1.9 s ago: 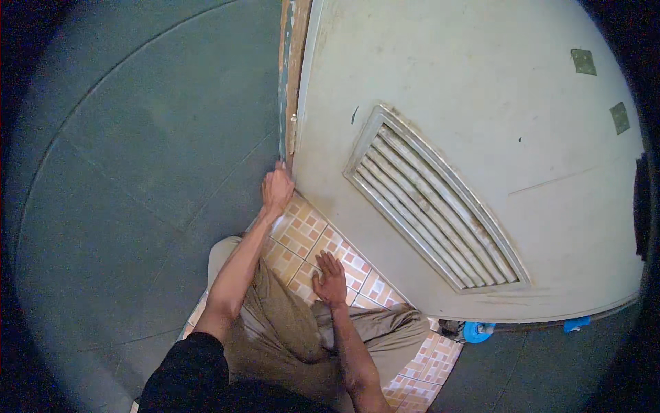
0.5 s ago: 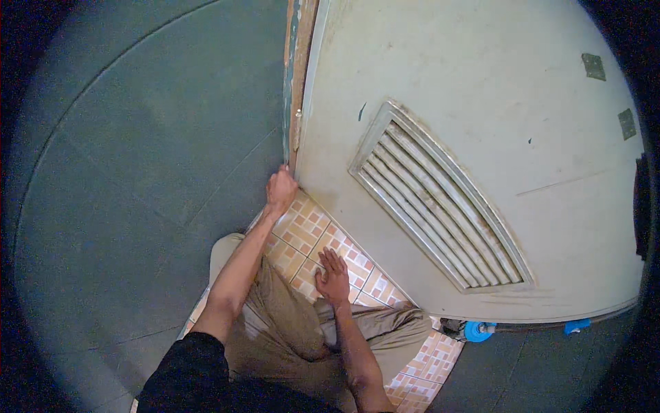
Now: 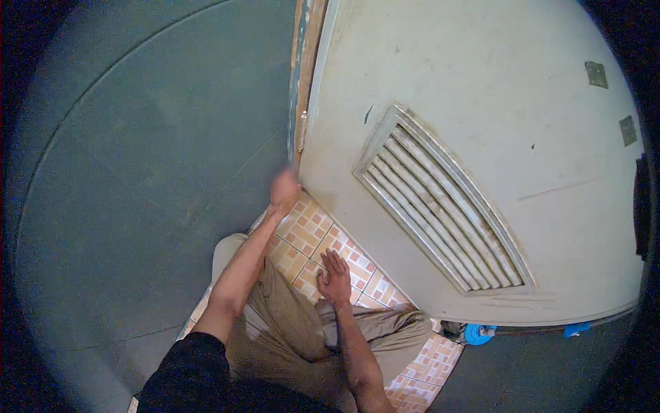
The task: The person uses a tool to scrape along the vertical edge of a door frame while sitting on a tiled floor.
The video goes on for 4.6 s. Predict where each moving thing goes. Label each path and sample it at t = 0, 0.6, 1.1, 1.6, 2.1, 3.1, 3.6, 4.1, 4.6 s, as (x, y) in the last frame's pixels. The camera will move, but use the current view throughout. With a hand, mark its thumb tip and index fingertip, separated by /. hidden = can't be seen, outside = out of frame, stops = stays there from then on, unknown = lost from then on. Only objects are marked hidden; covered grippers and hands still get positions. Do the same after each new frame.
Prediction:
small dark reddish sandpaper piece: (290, 170) (290, 173) (290, 160) (294, 156) (290, 169) (291, 166) (289, 159) (289, 171) (289, 160)
left hand: (292, 173)/(289, 176) (292, 174)/(291, 177) (293, 166)/(291, 169) (297, 161)/(294, 158) (295, 172)/(295, 174) (293, 171)/(290, 171) (293, 164)/(291, 168) (292, 171)/(290, 178) (291, 163)/(289, 165)

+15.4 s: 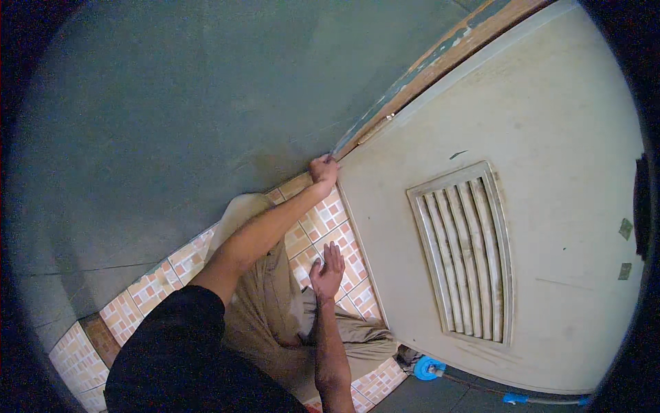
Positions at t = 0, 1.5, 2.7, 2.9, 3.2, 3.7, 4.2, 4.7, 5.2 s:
small dark reddish sandpaper piece: (330, 157) (332, 158) (340, 148) (325, 159) (330, 150) (329, 154) (324, 156) (339, 146) (329, 153)
left hand: (335, 160)/(334, 160) (334, 158)/(331, 155) (341, 155)/(342, 154) (325, 158)/(327, 157) (330, 149)/(335, 149) (323, 151)/(327, 150) (329, 151)/(331, 159) (339, 151)/(342, 146) (330, 153)/(329, 156)

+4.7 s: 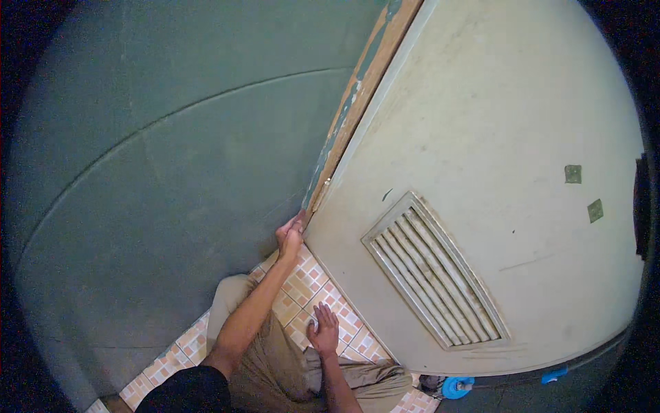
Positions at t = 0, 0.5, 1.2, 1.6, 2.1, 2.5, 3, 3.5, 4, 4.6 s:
small dark reddish sandpaper piece: (301, 216) (295, 224) (292, 220) (290, 218) (285, 216) (291, 218) (291, 221) (287, 222) (293, 216) (294, 216)
left hand: (301, 220)/(304, 215) (296, 224)/(296, 227) (291, 219)/(295, 219) (290, 215)/(293, 217) (284, 216)/(287, 220) (289, 214)/(295, 218) (286, 217)/(294, 217) (285, 218)/(291, 220) (291, 217)/(297, 216) (292, 216)/(298, 218)

